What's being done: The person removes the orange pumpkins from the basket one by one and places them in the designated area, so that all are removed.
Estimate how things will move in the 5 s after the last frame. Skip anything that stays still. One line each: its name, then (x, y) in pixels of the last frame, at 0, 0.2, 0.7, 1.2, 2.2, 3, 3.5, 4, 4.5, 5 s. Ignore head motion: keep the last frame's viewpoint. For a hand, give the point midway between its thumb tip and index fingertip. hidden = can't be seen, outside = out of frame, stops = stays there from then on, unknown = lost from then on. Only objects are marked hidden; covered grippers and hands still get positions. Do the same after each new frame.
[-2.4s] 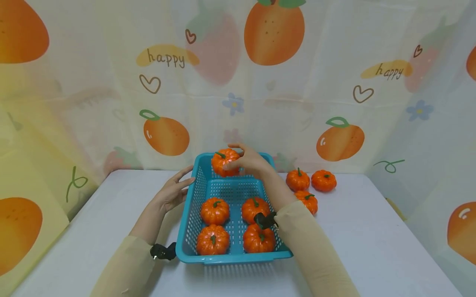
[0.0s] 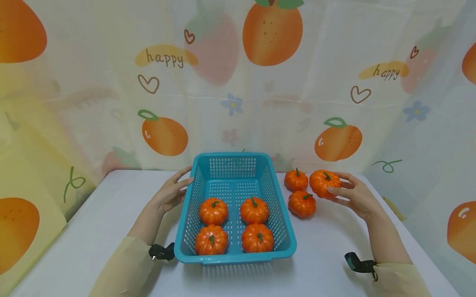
small orange pumpkin: (324, 183) (329, 188) (334, 197) (332, 203) stops
right hand: (323, 180) (327, 184) (331, 193) (332, 197) (332, 197) (337, 183) (318, 162) (281, 145) (244, 146) (209, 155)

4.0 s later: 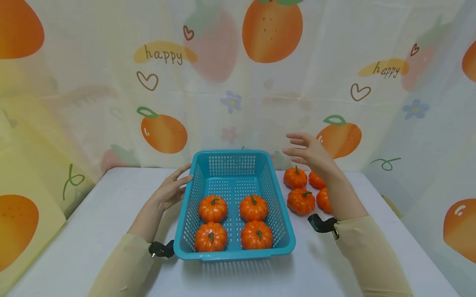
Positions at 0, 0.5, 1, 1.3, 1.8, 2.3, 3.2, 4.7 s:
small orange pumpkin: (213, 210) (213, 210) (213, 210) (213, 210) (213, 210) (213, 210) (212, 209) (214, 167)
right hand: (281, 143) (243, 143) (208, 153) (200, 166) (203, 180) (205, 189) (208, 206) (213, 162)

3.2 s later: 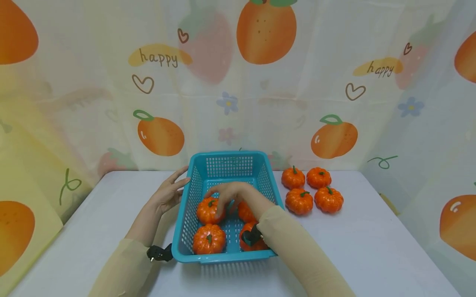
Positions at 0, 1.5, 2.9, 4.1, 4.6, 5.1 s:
small orange pumpkin: (210, 211) (212, 168) (296, 181) (307, 227) stops
right hand: (206, 208) (210, 163) (293, 177) (304, 221) stops

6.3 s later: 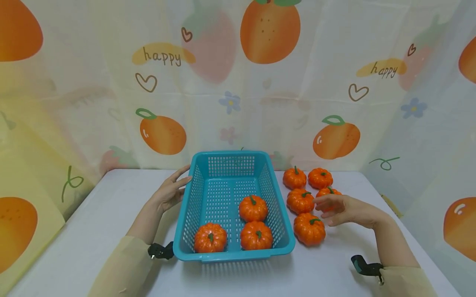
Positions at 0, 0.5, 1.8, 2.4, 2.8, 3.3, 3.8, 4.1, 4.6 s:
small orange pumpkin: (253, 210) (253, 210) (253, 210) (253, 210) (248, 210) (245, 209) (243, 205) (242, 201) (252, 187)
right hand: (315, 211) (306, 190) (245, 182) (237, 195) (237, 206) (236, 206) (235, 201) (236, 195) (246, 182)

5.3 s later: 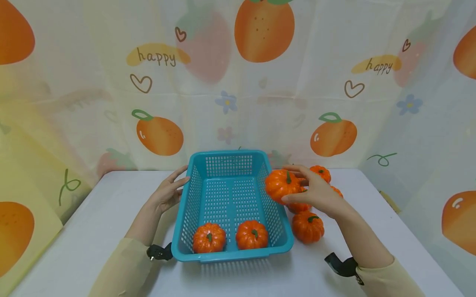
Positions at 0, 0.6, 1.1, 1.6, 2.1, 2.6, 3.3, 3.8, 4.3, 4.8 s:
small orange pumpkin: (283, 186) (326, 198) (340, 206) (341, 220) (343, 225) stops
right hand: (277, 182) (320, 192) (335, 201) (336, 215) (338, 218) (337, 219) (339, 216) (339, 205) (325, 190) (285, 185)

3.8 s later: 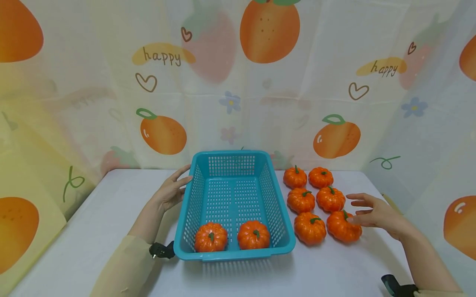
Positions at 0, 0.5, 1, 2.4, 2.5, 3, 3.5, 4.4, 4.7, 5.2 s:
small orange pumpkin: (211, 238) (211, 238) (211, 238) (211, 238) (211, 238) (210, 238) (211, 237) (216, 217) (229, 207) (269, 195)
right hand: (342, 207) (327, 191) (287, 186) (206, 225) (206, 228) (205, 231) (206, 236) (209, 215) (223, 204) (266, 192)

